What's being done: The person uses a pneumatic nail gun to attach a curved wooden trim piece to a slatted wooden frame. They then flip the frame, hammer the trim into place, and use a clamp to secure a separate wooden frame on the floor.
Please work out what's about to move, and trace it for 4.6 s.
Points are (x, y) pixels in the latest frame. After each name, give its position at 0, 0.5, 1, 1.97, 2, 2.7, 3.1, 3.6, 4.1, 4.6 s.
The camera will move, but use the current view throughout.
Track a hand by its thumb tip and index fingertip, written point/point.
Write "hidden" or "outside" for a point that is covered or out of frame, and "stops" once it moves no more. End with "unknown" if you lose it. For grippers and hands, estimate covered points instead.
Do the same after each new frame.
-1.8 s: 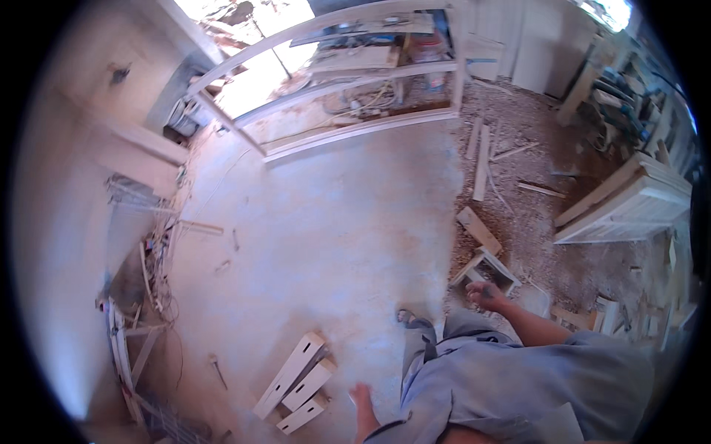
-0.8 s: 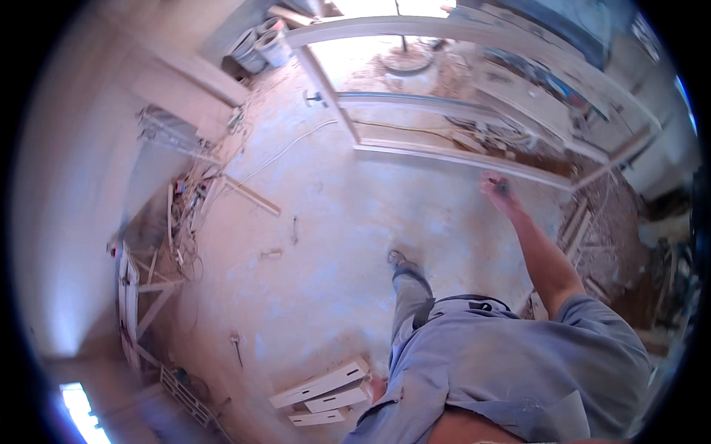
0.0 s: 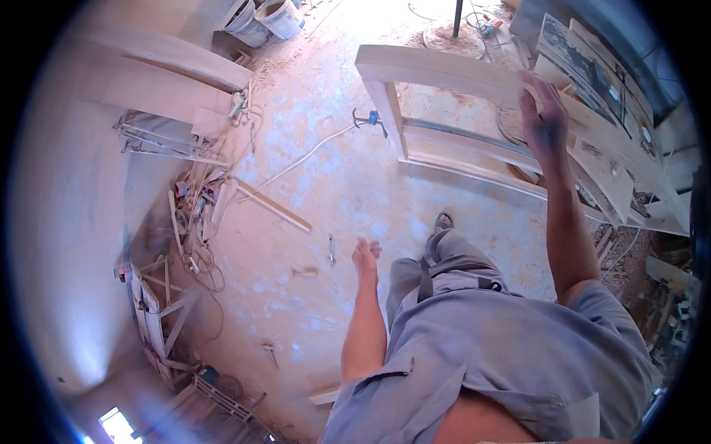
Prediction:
rectangular wooden frame: (505, 144) (449, 110) (430, 128) (402, 102) stops
long metal pipe clamp with blue jaws: (500, 142) (447, 90) (441, 77) (445, 78) (444, 79) (431, 79) (432, 84) (429, 84) (439, 61) (447, 65)
left hand: (360, 239)/(374, 244) (362, 120)/(357, 124) (367, 124)/(366, 126) (373, 119)/(373, 121) (374, 120)/(375, 121) (375, 119)/(374, 121) (377, 122)/(375, 126) (377, 127)/(377, 130) (356, 134)/(358, 132) (360, 127)/(357, 130)
right hand: (527, 90)/(523, 72) (504, 70)/(507, 75) (509, 77)/(516, 83) (346, 152)/(362, 148) (349, 149)/(367, 146) (352, 138)/(357, 136) (353, 135)/(355, 138) (355, 129)/(351, 132) (367, 127)/(362, 127) (365, 131)/(356, 134)

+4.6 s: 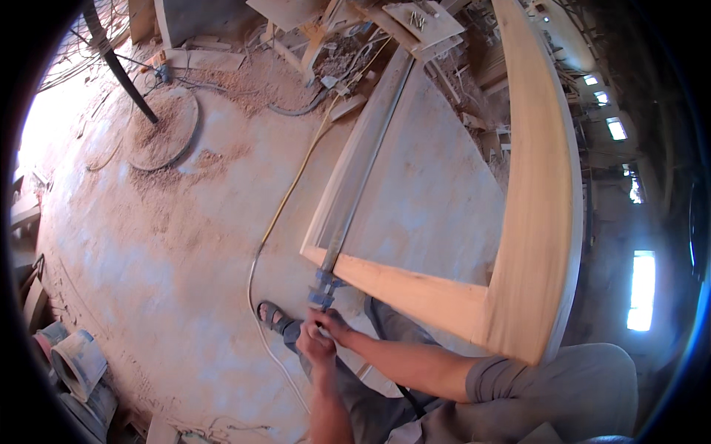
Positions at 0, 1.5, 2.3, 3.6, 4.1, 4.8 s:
rectangular wooden frame: (489, 305) (443, 47) (474, 61) (403, 154) (401, 171) (409, 174)
long metal pipe clamp with blue jaws: (375, 150) hidden hidden (412, 132) (413, 161) (423, 191)
left hand: (317, 322)/(317, 325) (246, 343)/(235, 327) (545, 162)/(554, 125) (569, 179)/(568, 189) (580, 220)/(569, 212) (368, 347)/(363, 349)
right hand: (309, 312)/(310, 323) (526, 117)/(481, 106) (529, 57)/(516, 56) (423, 115)/(412, 110) (430, 128)/(428, 122) (440, 130)/(435, 125)

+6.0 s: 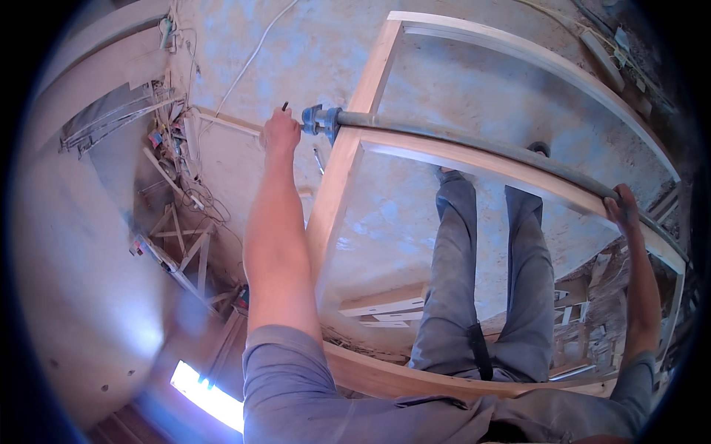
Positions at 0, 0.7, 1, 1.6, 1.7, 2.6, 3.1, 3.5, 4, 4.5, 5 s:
long metal pipe clamp with blue jaws: (522, 155) (602, 244) (618, 319) (638, 374) (642, 384) hidden hidden (624, 412) (554, 416) (552, 381) (512, 424)
left hand: (294, 117)/(288, 114) (323, 233)/(315, 199) (227, 378)/(203, 362) (243, 405)/(216, 399) (221, 394)/(192, 391) unknown
right hand: (611, 199)/(617, 197) (613, 249)/(620, 244) (600, 344)/(611, 327) unknown

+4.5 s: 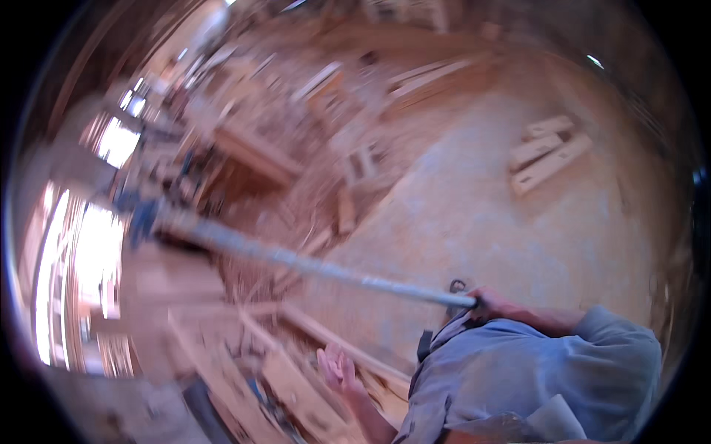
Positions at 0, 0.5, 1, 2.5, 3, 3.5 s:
long metal pipe clamp with blue jaws: (428, 295) (442, 205) (472, 128) (552, 51) (584, 25) (587, 13)
left hand: (344, 356)/(316, 342) (421, 154)/(425, 170) (478, 83)/(477, 85) (514, 47)/(517, 54) (477, 39)/(477, 40) (512, 37)/(509, 39)
right hand: (468, 310)/(464, 308) (498, 253)/(495, 239) (536, 200)/(536, 202) (569, 47)/(563, 46) (598, 24)/(593, 24) (594, 11)/(593, 12)

